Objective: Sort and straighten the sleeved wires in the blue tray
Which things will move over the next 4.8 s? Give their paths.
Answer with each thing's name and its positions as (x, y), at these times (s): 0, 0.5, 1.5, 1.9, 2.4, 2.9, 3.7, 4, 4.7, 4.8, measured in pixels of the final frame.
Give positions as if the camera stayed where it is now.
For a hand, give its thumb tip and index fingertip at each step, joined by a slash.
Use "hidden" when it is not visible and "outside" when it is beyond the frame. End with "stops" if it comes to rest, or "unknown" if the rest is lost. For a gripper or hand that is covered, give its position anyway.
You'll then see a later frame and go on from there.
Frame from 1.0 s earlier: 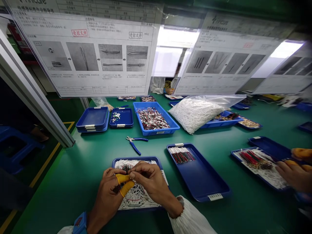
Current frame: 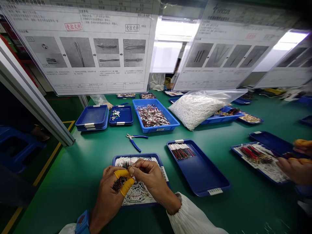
bundle of thin coloured wires: (119, 183) (115, 182) (116, 181) (118, 175) (119, 175) (118, 177) (117, 184) (117, 182) (118, 185) (117, 185)
small bunch of sleeved wires: (129, 170) (128, 171) (129, 166) (191, 149) (187, 148) hidden hidden hidden hidden hidden
small bunch of sleeved wires: hidden hidden hidden hidden hidden (139, 166) (132, 166) (132, 171) stops
left hand: (128, 177)/(130, 175) (125, 175)/(127, 173) (119, 179)/(123, 175) (118, 177)/(121, 167) (122, 174)/(124, 167) (121, 173)/(125, 165) (128, 177)/(131, 173) (123, 174)/(127, 172) (131, 178)/(132, 177) (130, 177)/(130, 180)
right hand: (128, 172)/(132, 174) (127, 170)/(130, 172) (139, 162)/(135, 165) (196, 144)/(194, 147) (190, 146)/(188, 145) (142, 160)/(141, 162) (132, 162)/(134, 168) (130, 175)/(138, 179) (132, 166)/(133, 170) (133, 165)/(134, 169)

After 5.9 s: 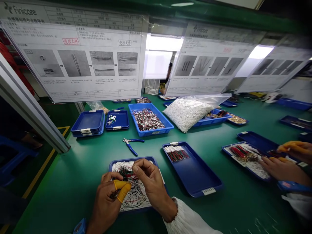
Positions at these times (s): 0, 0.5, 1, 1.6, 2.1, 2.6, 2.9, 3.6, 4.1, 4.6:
small bunch of sleeved wires: (131, 172) (129, 174) (146, 167) (145, 162) (140, 160) (138, 163) (138, 164) (138, 163) (136, 165) (135, 166)
left hand: (128, 185)/(128, 190) (130, 187)/(126, 198) (129, 185)/(127, 190) (127, 182)/(126, 185) (126, 181)/(127, 183) (127, 182)/(126, 183) (126, 182)/(127, 183) (127, 182)/(127, 185) (127, 183)/(127, 186) (128, 184)/(127, 188)
right hand: (133, 166)/(134, 171) (132, 168)/(135, 174) (145, 168)/(145, 167) (144, 160)/(143, 164) (144, 158)/(142, 159) (140, 162)/(139, 161) (139, 163)/(137, 163) (140, 163)/(138, 162) (138, 165)/(136, 163) (137, 166)/(135, 165)

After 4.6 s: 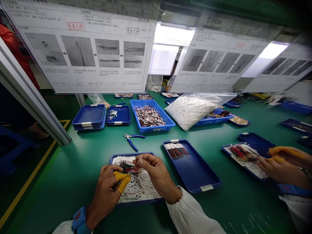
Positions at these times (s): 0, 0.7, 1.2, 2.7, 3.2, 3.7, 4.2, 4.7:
small bunch of sleeved wires: (136, 160) (136, 161) (137, 162) (136, 160) (130, 171) (129, 169) stops
left hand: (128, 178)/(127, 181) (128, 178)/(128, 181) (129, 178)/(128, 180) (131, 180)/(130, 183) (128, 176)/(128, 178) (130, 178)/(129, 176) (126, 176)/(127, 175) (125, 176)/(127, 174)
right hand: (138, 160)/(136, 159) (137, 161)/(136, 161) (137, 161)/(136, 160) (136, 159)/(135, 159) (136, 161)/(134, 152) (128, 171)/(130, 172) (132, 167)/(130, 161) (129, 167)/(127, 171)

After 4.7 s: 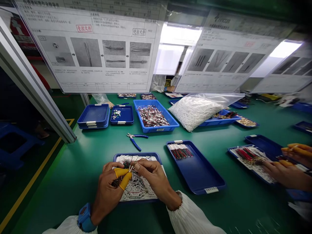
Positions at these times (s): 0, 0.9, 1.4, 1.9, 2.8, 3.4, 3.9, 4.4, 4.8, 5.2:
bundle of thin coloured wires: (117, 181) (118, 179) (117, 183) (123, 173) (117, 173) (114, 172) (121, 179) (120, 180) (121, 182) (123, 183)
small bunch of sleeved wires: (131, 168) (131, 168) (130, 167) (153, 157) (177, 152) hidden hidden hidden hidden hidden
small bunch of sleeved wires: hidden hidden hidden hidden hidden (146, 159) (141, 159) (151, 151) (140, 166) (139, 165)
left hand: (129, 174)/(131, 172) (128, 174)/(129, 169) (123, 174)/(129, 176) (129, 177)/(128, 166) (122, 167)/(124, 158) (120, 166)/(123, 158) (131, 174)/(131, 166) (129, 173)/(131, 172) (130, 176)/(132, 175) (130, 177)/(132, 177)
right hand: (134, 165)/(131, 169) (131, 170)/(133, 171) (137, 166)/(137, 151) (157, 156)/(154, 158) (177, 149)/(174, 148) (148, 159)/(145, 161) (141, 163)/(140, 164) (150, 154)/(150, 158) (140, 162)/(139, 166) (142, 161)/(142, 164)

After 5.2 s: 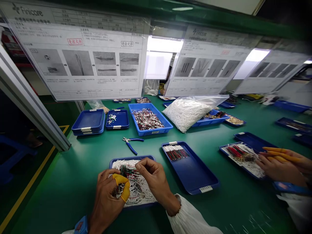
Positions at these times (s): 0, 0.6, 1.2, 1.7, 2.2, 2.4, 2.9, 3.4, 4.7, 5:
bundle of thin coloured wires: (118, 189) (120, 190) (128, 174) (121, 178) (111, 184) (113, 185) (114, 186) (113, 185) (115, 187) (115, 187)
small bunch of sleeved wires: (134, 169) (130, 172) hidden hidden hidden (154, 179) (144, 176) (143, 164) (139, 164) (143, 160)

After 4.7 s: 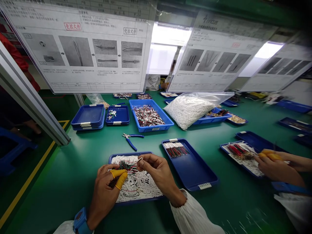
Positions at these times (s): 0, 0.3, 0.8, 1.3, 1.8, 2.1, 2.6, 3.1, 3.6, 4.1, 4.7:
small bunch of sleeved wires: (139, 161) (143, 156) (138, 156) (135, 158) (135, 158) (135, 159) (135, 160) (129, 168) stops
right hand: (139, 160)/(138, 159) (142, 157)/(141, 152) (138, 157)/(139, 154) (137, 158)/(135, 156) (136, 158)/(133, 157) (136, 158)/(134, 157) (136, 159)/(136, 162) (134, 163)/(132, 157) (129, 168)/(130, 169) (128, 170)/(128, 169) (126, 172)/(129, 174)

